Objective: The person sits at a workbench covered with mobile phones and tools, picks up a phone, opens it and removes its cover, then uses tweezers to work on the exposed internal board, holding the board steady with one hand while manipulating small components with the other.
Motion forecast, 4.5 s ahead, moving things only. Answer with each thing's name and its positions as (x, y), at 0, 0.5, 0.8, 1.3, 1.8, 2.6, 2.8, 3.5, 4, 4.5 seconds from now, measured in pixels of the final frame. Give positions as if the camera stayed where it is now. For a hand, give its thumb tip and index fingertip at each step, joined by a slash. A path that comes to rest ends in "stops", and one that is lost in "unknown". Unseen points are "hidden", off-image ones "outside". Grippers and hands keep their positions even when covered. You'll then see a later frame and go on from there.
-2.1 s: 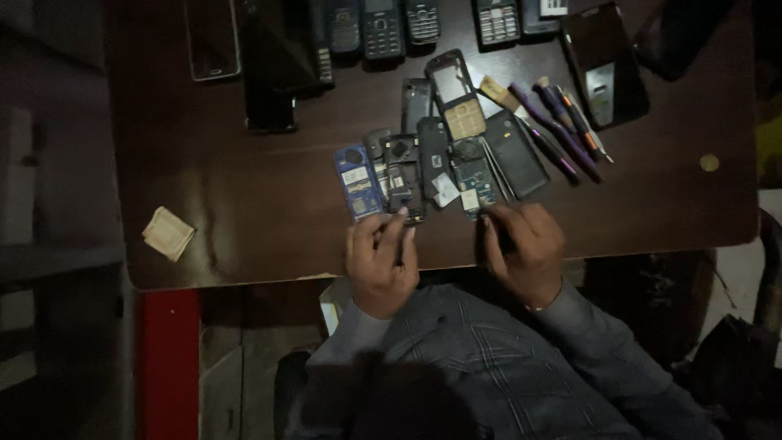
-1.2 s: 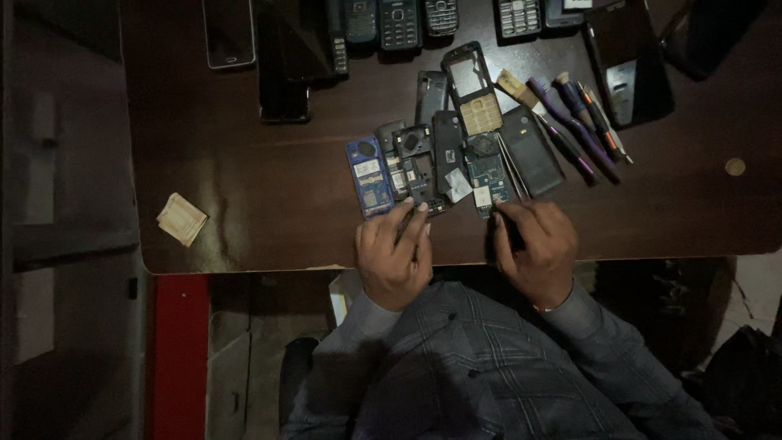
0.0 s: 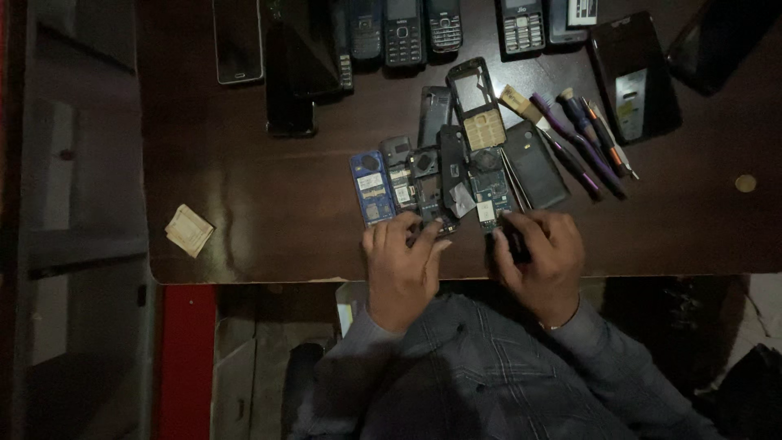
small silver metal shield plate: (461, 200) (461, 200) (466, 195) (461, 191) (461, 177) (493, 243) (493, 249) (494, 266) (491, 271) (497, 273)
left hand: (441, 242)/(438, 218) (453, 218)/(454, 188) (456, 219)/(456, 196) (450, 205)/(447, 195) (453, 193)/(449, 187) (475, 245)/(477, 240) (481, 257)/(480, 243) (485, 274)/(487, 261) (484, 281)/(484, 268) (487, 283)/(488, 260)
right hand: (498, 232)/(510, 213) (485, 234)/(512, 202) (489, 231)/(518, 201) (488, 232)/(518, 203) (486, 233)/(517, 203) (511, 249)/(504, 232) (507, 254)/(502, 239) (507, 268)/(503, 245) (498, 272)/(499, 255) (505, 279)/(504, 260)

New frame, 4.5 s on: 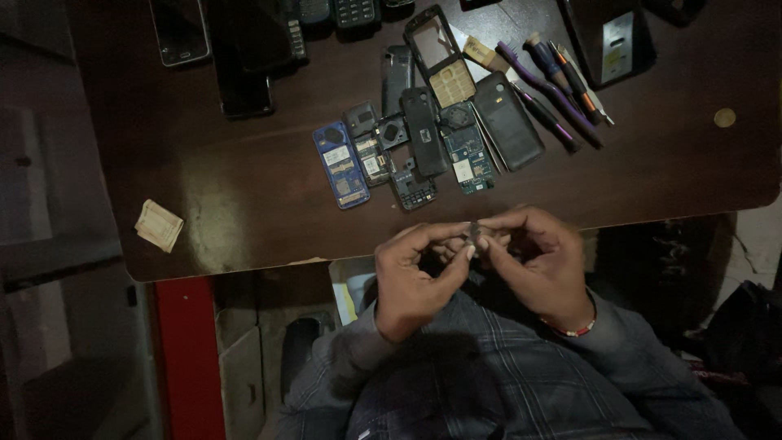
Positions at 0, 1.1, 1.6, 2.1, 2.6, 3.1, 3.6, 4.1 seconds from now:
small silver metal shield plate: (474, 237) (477, 180) (441, 134) (438, 126) stops
black phone inner frame: (404, 163) (404, 163) (404, 163) (404, 163) (404, 163) (398, 151) (406, 164) (392, 135)
left hand: (465, 248)/(465, 225) (433, 237)/(441, 220) (403, 208)/(403, 201) (403, 207)/(404, 201) (406, 208)/(405, 198) (426, 209)/(416, 184) (413, 227)/(417, 213) (455, 215)/(449, 163)
right hand: (484, 242)/(482, 223) (495, 208)/(493, 169) (483, 162)/(474, 123) (476, 160)/(487, 129) (465, 164)/(484, 126) (462, 181)/(488, 140) (460, 194)/(487, 158) (467, 155)/(478, 129)

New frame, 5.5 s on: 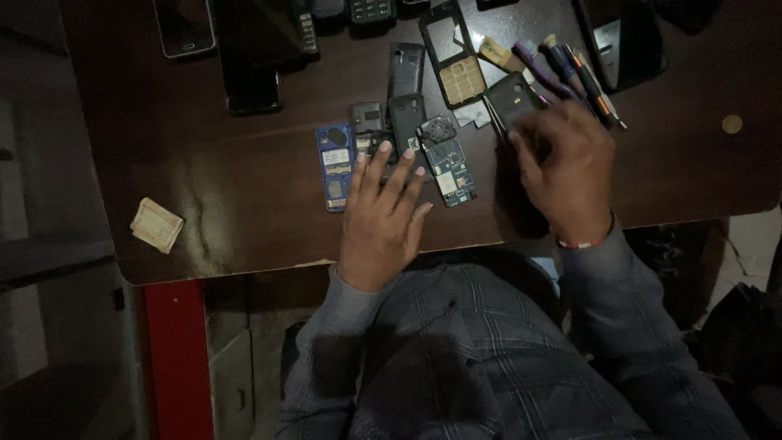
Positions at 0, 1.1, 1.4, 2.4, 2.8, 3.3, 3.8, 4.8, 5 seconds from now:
green phone circuit board: (447, 161) (451, 165) (456, 166) (456, 166) (456, 166) (460, 173) stops
metal tweezers: (496, 117) (532, 169) (571, 176) (577, 190) (572, 194) (565, 178) (550, 183) (523, 182) (523, 181)
black phone inner frame: (381, 139) (391, 170) stops
black back cover with white logo: (408, 127) (417, 139) (417, 135) (412, 130) (422, 137) stops
left hand: (427, 205)/(419, 174) (449, 233)/(457, 208) (435, 207)/(431, 178) (413, 203)/(423, 165) (455, 222)/(451, 199) (458, 236)/(461, 216) (458, 241)/(470, 214) (463, 245)/(471, 215) (464, 245)/(471, 215)
right hand: (514, 135)/(521, 128) (564, 195)/(573, 189) (582, 208)/(576, 184) (536, 202)/(540, 189) (532, 200)/(534, 189) (529, 186)/(530, 165) (516, 188)/(519, 174) (496, 186)/(499, 177) (495, 187)/(499, 178)

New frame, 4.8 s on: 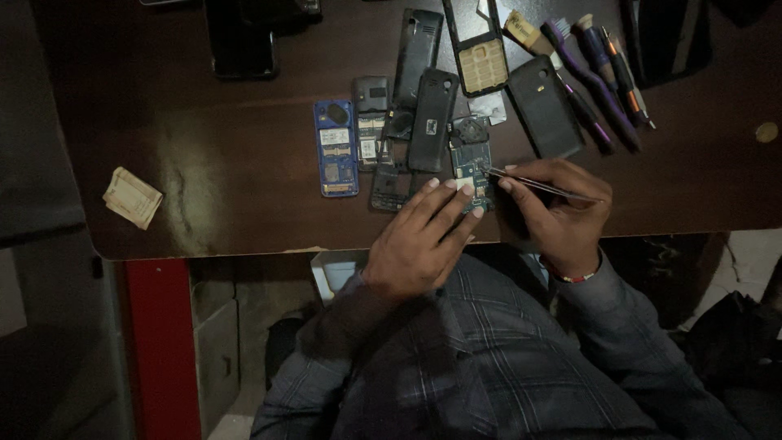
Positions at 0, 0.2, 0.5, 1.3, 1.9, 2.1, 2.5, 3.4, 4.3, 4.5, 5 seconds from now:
metal tweezers: (546, 187) (546, 187) (543, 185) (541, 184) (542, 185) (542, 185) (550, 194) (538, 217) stops
right hand: (507, 180)/(511, 171) (505, 181)/(510, 172) (506, 180)/(511, 169) (505, 178)/(509, 167) (505, 180)/(511, 169) (505, 180)/(512, 169) (513, 185)/(521, 178) (501, 202)/(508, 196) stops

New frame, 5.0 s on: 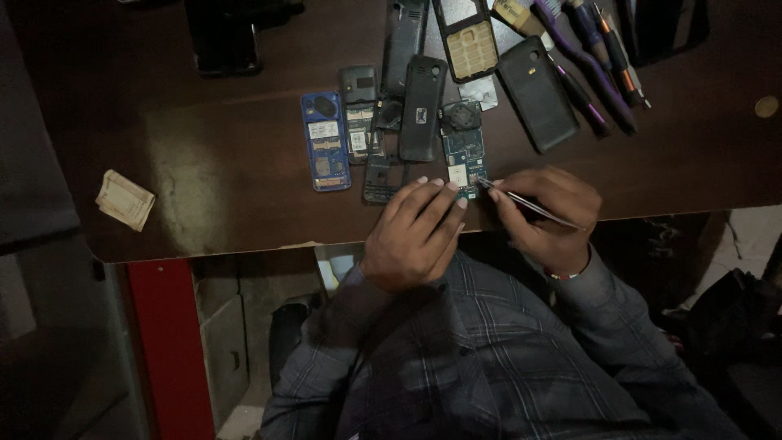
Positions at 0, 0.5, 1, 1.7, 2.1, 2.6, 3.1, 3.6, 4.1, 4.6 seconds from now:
metal tweezers: (532, 205) (530, 207) (531, 206) (530, 206) (535, 208) (535, 206) (533, 208) (528, 197) (519, 190) (525, 180)
right hand: (494, 190)/(500, 181) (493, 192)/(498, 185) (496, 191)/(500, 184) (496, 192)/(500, 185) (499, 191)/(504, 185) (498, 193)/(504, 184) (496, 190)/(501, 186) (492, 186)/(502, 174) (487, 180)/(494, 164) (492, 174)/(496, 157)

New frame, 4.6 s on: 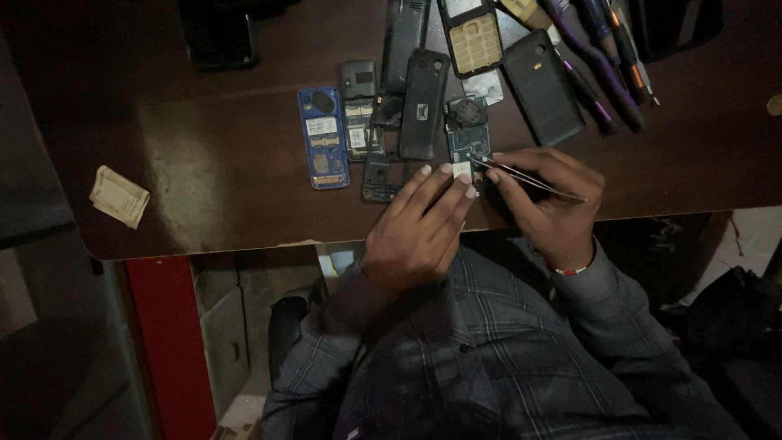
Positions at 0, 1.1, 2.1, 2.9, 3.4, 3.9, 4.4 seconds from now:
metal tweezers: (528, 178) (530, 180) (527, 190) (655, 263) (533, 186) stops
right hand: (495, 172)/(499, 154) (492, 172)/(496, 156) (497, 172)/(499, 162) (618, 224)/(629, 211) (499, 176)/(504, 158) stops

